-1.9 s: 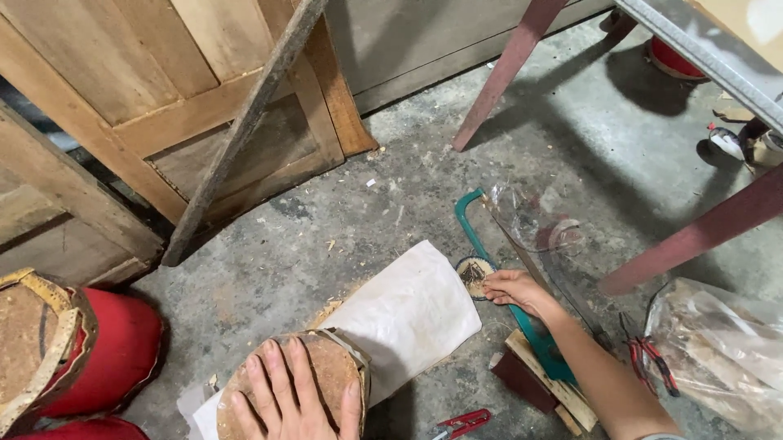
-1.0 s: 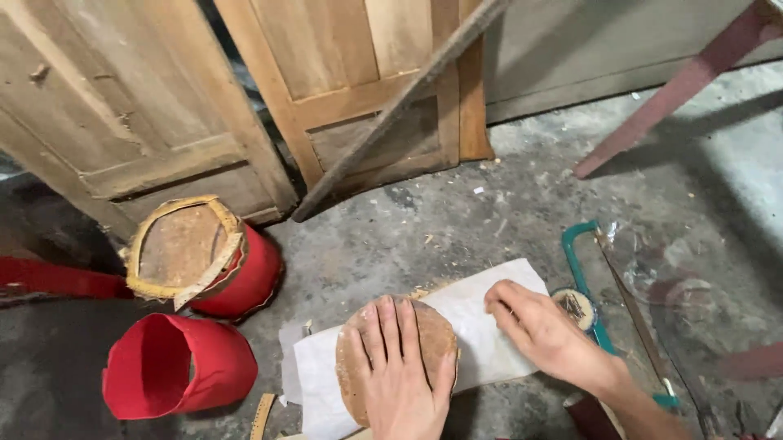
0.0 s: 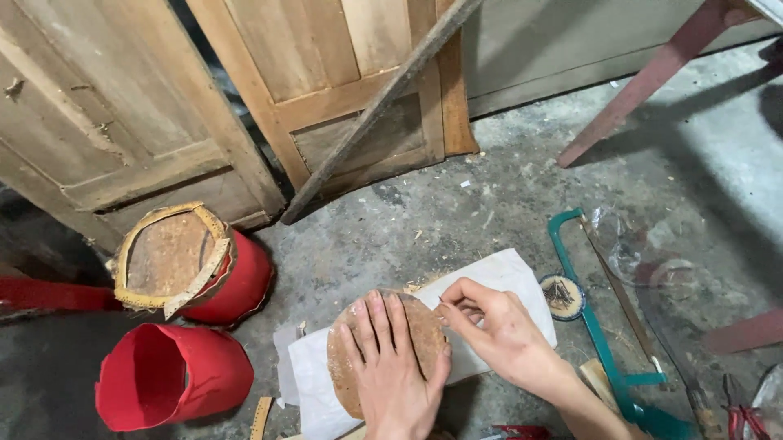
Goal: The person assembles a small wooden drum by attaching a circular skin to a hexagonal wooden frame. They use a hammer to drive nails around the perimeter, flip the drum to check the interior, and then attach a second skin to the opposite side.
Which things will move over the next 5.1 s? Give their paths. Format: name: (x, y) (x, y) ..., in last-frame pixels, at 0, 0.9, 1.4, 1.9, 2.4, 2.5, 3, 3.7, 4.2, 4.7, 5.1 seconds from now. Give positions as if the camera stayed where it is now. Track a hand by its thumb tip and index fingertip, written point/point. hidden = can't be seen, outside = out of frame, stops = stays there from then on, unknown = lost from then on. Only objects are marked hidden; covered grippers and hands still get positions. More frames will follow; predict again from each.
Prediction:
small metal nail: (440, 301) hidden hidden (431, 307) (430, 309) (430, 311) (425, 300) (404, 295) (401, 293) hidden hidden
left hand: (448, 348)/(392, 299) (449, 354)/(395, 303) (451, 350)/(393, 299) (438, 346)/(393, 298) (406, 312)/(391, 296) (404, 315)/(396, 281) (398, 314)/(407, 295) (391, 305)/(401, 292) (390, 308)/(401, 288) (391, 310)/(400, 291) (396, 312)/(400, 294)
right hand: (448, 316)/(444, 318) (428, 301)/(435, 300) (437, 317)/(434, 311) (438, 318)/(436, 318) (438, 321)/(439, 321) (438, 324)/(438, 323) (435, 307)/(433, 304) (418, 303)/(410, 296) (411, 305)/(390, 273) (405, 306)/(387, 282) (404, 308)/(382, 288)

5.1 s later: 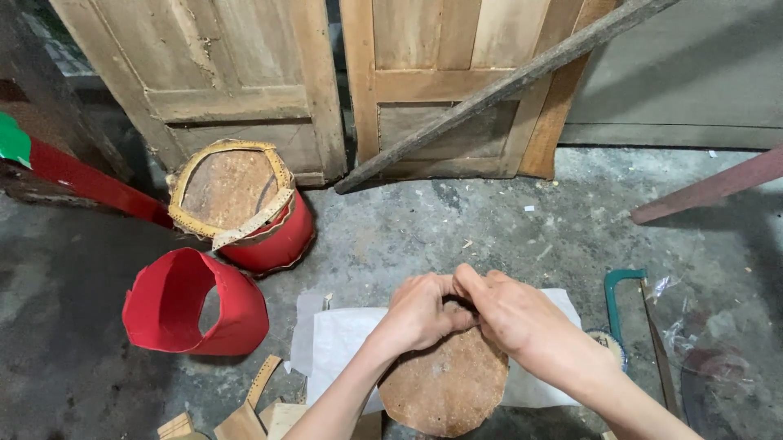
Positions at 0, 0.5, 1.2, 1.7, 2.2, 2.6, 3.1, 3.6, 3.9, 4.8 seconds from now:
small metal nail: hidden hidden (483, 311) (480, 314) (483, 309) (461, 290) (471, 305) (481, 308) (487, 313) (486, 319)
left hand: (465, 324)/(472, 306) (468, 320)/(471, 306) (477, 317)/(475, 314) (478, 322)/(475, 316) (478, 318)/(474, 312) (455, 300)/(448, 297) (467, 310)/(457, 295) (475, 313)/(475, 304) (480, 315)/(480, 308) (476, 321)/(477, 315)
right hand: (481, 324)/(464, 297) (480, 321)/(463, 296) (486, 338)/(482, 319) (484, 334)/(487, 329) (482, 330)/(486, 328) stops

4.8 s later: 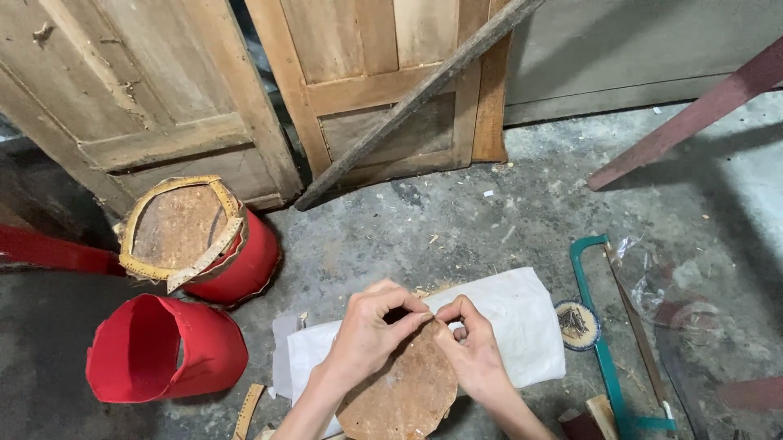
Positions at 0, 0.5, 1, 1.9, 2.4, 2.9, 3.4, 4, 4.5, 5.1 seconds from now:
rusty claw hammer: hidden hidden hidden hidden hidden hidden hidden outside outside (568, 432)
left hand: (422, 319)/(423, 313) (417, 324)/(424, 316) (418, 320)/(426, 311) (424, 323)/(434, 304) (431, 331)/(434, 324) (435, 336)/(438, 329) (443, 340)/(446, 321) (436, 335)/(429, 308) (437, 334)/(431, 321) (421, 333)/(411, 317)
right hand: (437, 333)/(438, 325) (437, 333)/(439, 325) (438, 334)/(438, 325) (437, 333)/(442, 327) (448, 331)/(452, 325) (496, 346)/(491, 338) unknown

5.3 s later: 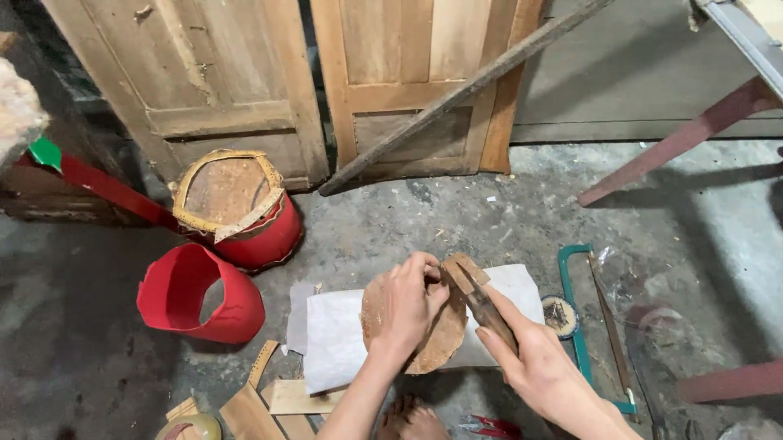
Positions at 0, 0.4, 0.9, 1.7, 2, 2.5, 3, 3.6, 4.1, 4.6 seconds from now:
left hand: (443, 289)/(435, 267) (440, 283)/(432, 265) (438, 283)/(431, 266) (443, 280)/(438, 277) (442, 283)/(438, 283) (444, 291)/(439, 289) (446, 293)/(442, 286) (446, 295)/(440, 286) (449, 297)/(447, 287) (448, 293)/(440, 293)
right hand: (488, 339)/(480, 292) (488, 327)/(484, 288) (486, 327)/(483, 290) (496, 330)/(497, 292) (494, 330)/(493, 291) (488, 332)/(487, 293) (489, 337)/(485, 295) (491, 337)/(487, 298) (493, 339)/(488, 299) (494, 339)/(495, 298)

